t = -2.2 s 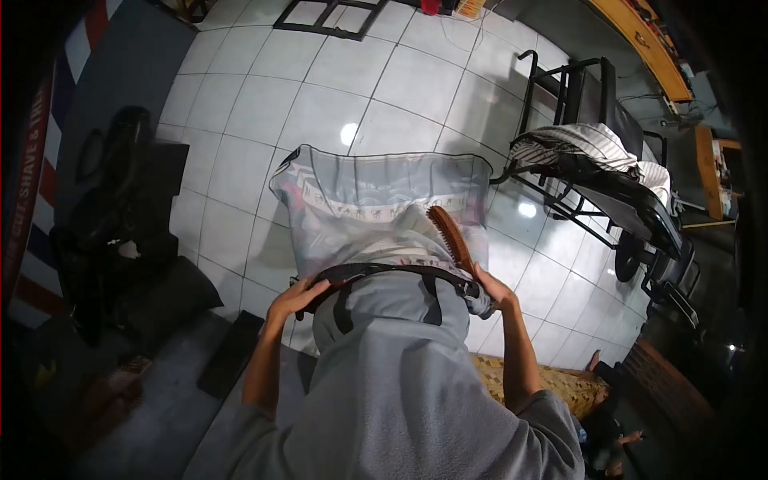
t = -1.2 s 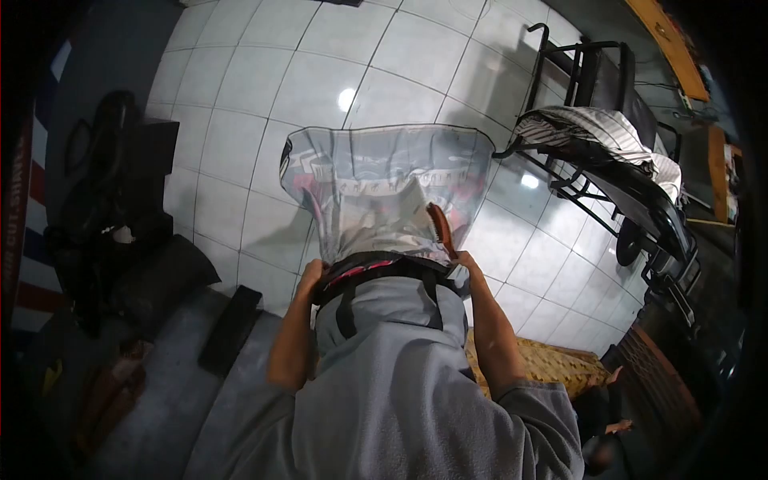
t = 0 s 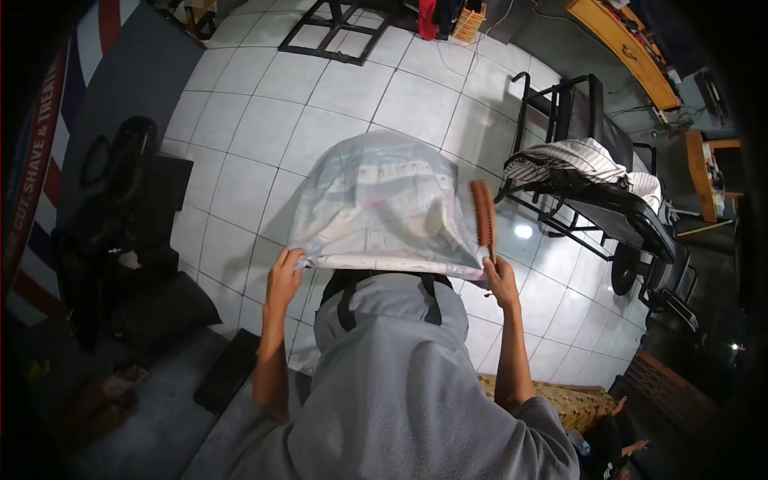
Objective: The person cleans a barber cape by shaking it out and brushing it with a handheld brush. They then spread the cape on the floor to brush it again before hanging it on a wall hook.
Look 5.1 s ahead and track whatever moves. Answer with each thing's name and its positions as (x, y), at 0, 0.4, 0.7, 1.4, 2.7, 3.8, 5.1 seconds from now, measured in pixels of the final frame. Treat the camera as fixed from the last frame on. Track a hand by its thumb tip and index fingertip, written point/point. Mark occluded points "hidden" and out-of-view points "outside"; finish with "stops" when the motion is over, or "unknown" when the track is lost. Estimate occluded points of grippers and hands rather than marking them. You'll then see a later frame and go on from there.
light blue patterned barber cape: (384, 210) (375, 228) (383, 241) (386, 231) (382, 237) (375, 219) (412, 212)
wooden handheld brush: (485, 221) (438, 262) (472, 199) (530, 201) (458, 253) (479, 238) (366, 184)
left hand: (301, 267)/(302, 254) (295, 268)/(298, 254) (288, 255)/(297, 238) (268, 238)/(269, 228) (308, 304)/(304, 295) (274, 279)/(275, 268) (383, 215)/(391, 209)
right hand: (479, 264)/(486, 269) (463, 292)/(463, 290) (489, 242)/(494, 239) (511, 244)/(515, 238) (476, 296)/(483, 283) (492, 283)/(500, 279) (394, 250)/(392, 238)

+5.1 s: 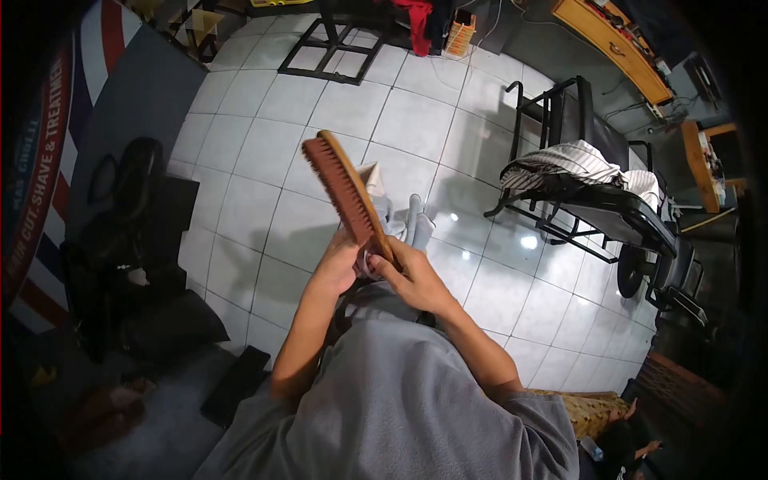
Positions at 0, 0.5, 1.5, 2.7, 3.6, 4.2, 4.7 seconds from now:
light blue patterned barber cape: (396, 222) (339, 175) (311, 171) (214, 216) (360, 156) (400, 137) (436, 142)
wooden handheld brush: (350, 198) (412, 241) (437, 269) (371, 207) (445, 196) (430, 225) (486, 117)
left hand: (369, 227)/(378, 221) (312, 131)/(322, 120) (232, 91)/(245, 87) (187, 168)/(193, 166) (300, 112)/(310, 90) (316, 78)/(328, 67) (420, 74)/(429, 83)
right hand: (379, 258)/(378, 247) (432, 262)/(438, 260) (437, 271)/(437, 267) (384, 243)/(383, 255) (460, 220)/(459, 235) (449, 244)/(451, 245) (491, 168)/(472, 189)

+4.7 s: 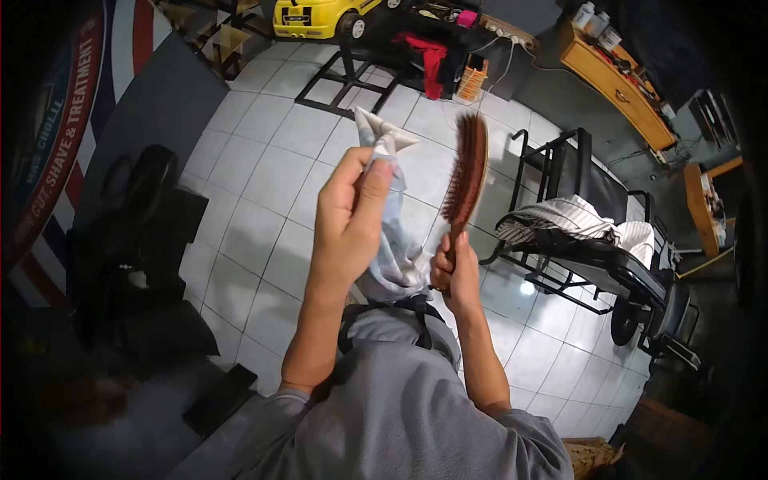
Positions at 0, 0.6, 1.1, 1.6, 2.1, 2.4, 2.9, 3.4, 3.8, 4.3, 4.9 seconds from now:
light blue patterned barber cape: (394, 228) (290, 226) (391, 255) (298, 280) (369, 265) (332, 250) (338, 265) (329, 245) (343, 244) (335, 217) (353, 239)
wooden handheld brush: (466, 186) (424, 302) (448, 202) (423, 305) (426, 198) (395, 281) (419, 221) (400, 277) (437, 239) (384, 259) (424, 213)
left hand: (385, 167)/(395, 172) (219, 178)/(238, 163) (391, 220)/(398, 219) (229, 246)/(234, 233) (356, 219)/(358, 210) (286, 200)/(287, 185) (298, 200)/(297, 188) (278, 187)/(275, 169) (273, 191)/(274, 184) (279, 192)/(277, 186) (326, 185)/(327, 170)
right hand: (465, 235)/(446, 254) (426, 309)/(432, 316) (446, 260)/(427, 272) (426, 307)/(435, 311) (431, 255)/(415, 271) (396, 283)/(400, 287) (433, 260)/(424, 277) (407, 289)/(411, 294) (445, 274)/(440, 286) (391, 273)/(390, 275) (442, 257)/(430, 272)

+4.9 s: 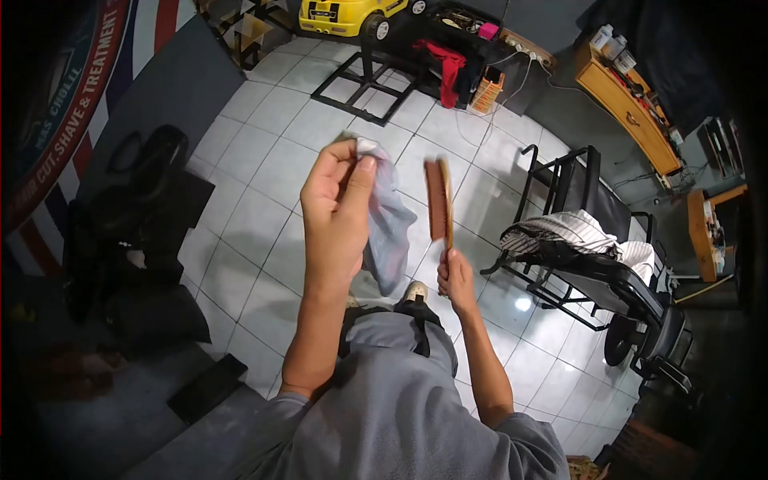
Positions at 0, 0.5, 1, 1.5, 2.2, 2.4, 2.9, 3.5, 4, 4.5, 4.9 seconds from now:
light blue patterned barber cape: (386, 216) (358, 208) (386, 217) (374, 200) (408, 224) (402, 213) (384, 241) (328, 250) (376, 288) (357, 266) (356, 267)
wooden handheld brush: (440, 210) (403, 285) (452, 183) (418, 287) (451, 178) (396, 258) (433, 261) (389, 274) (430, 216) (392, 278) (445, 271)
left hand: (366, 159)/(367, 146) (331, 137)/(331, 121) (381, 163)/(392, 151) (338, 143)/(347, 117) (396, 161)/(408, 169) (383, 146)/(396, 153) (364, 195)/(382, 198) (295, 181)/(301, 169) (347, 255)/(374, 251) (324, 213)/(335, 204) (308, 218)/(320, 213)
right hand: (455, 255)/(441, 269) (417, 295)/(421, 297) (454, 238)/(436, 255) (420, 295)/(426, 299) (443, 245)/(428, 260) (403, 267)/(404, 272) (442, 274)/(441, 289) (408, 286)/(415, 293) (452, 254)/(443, 272) (408, 295)/(415, 298) (449, 288)/(446, 299)

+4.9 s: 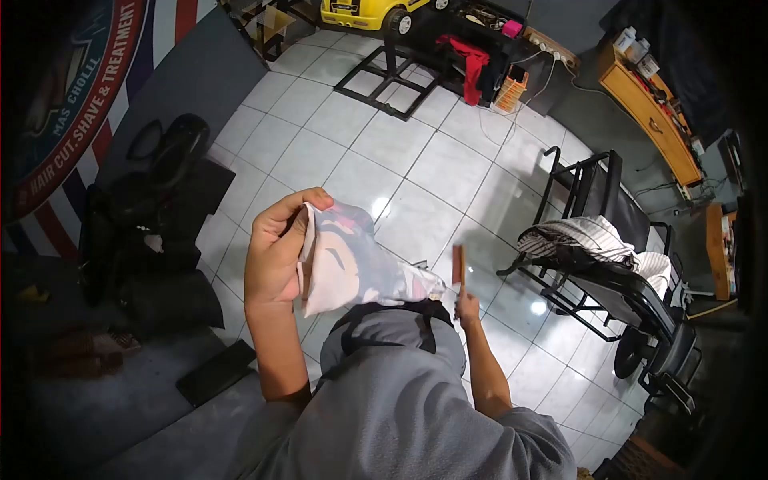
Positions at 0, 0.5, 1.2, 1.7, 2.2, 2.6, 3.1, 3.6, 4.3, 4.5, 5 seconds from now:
light blue patterned barber cape: (360, 262) (363, 267) (379, 258) (342, 254) (371, 261) (395, 291) (381, 249) (414, 238) (375, 256) (394, 266) (332, 266)
wooden handheld brush: (460, 270) (384, 214) (448, 210) (388, 250) (467, 232) (420, 172) (459, 174) (480, 134) (451, 291) (457, 209) (431, 294)
left hand: (315, 210)/(326, 206) (344, 235)/(338, 235) (364, 261)/(356, 249) (292, 264)/(277, 250) (355, 278)/(345, 258) (381, 277)/(380, 277) (337, 211)/(351, 215) (403, 220)/(397, 232) (365, 200)/(363, 220) (399, 230)/(388, 244) (274, 205)/(298, 216)
right hand: (462, 287)/(459, 298) (408, 257)/(405, 266) (455, 256)/(439, 263) (409, 281)/(416, 286) (466, 259)/(454, 273) (407, 236)/(427, 219) (441, 235)/(443, 236) (478, 202)/(469, 215) (458, 295)/(461, 305) (470, 245)/(454, 269) (426, 295)/(434, 301)

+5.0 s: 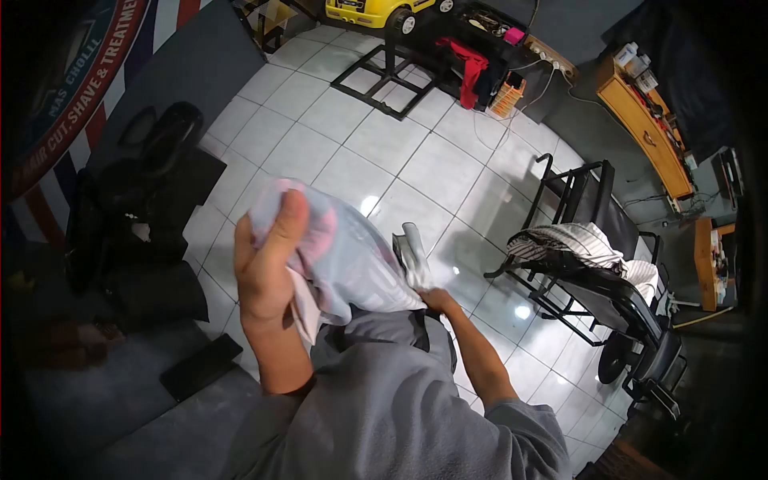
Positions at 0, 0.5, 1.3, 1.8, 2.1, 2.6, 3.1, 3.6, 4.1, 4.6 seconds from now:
light blue patterned barber cape: (348, 254) (380, 238) (324, 216) (349, 203) (317, 206) (356, 235) (370, 247) (391, 251) (385, 262) (380, 265)
wooden handheld brush: (421, 293) (459, 201) (433, 268) (389, 256) (417, 283) (430, 179) (482, 176) (410, 216) (458, 225) (459, 228)
left hand: (291, 187)/(313, 201) (353, 175)/(370, 198) (250, 149)/(294, 145) (289, 163)/(323, 153) (258, 167)/(292, 152) (332, 227)/(346, 218) (342, 229)/(330, 227) (346, 236)/(354, 220) (309, 283)/(310, 271) (304, 250)/(300, 238)
right hand: (417, 294)/(424, 300) (462, 240)/(446, 263) (435, 281)/(435, 296) (394, 265)/(390, 273) (423, 296)/(432, 304) (372, 251)/(381, 238) (426, 232)/(444, 237) (454, 264)/(457, 250) (467, 275)/(467, 267) (456, 274)/(457, 270)

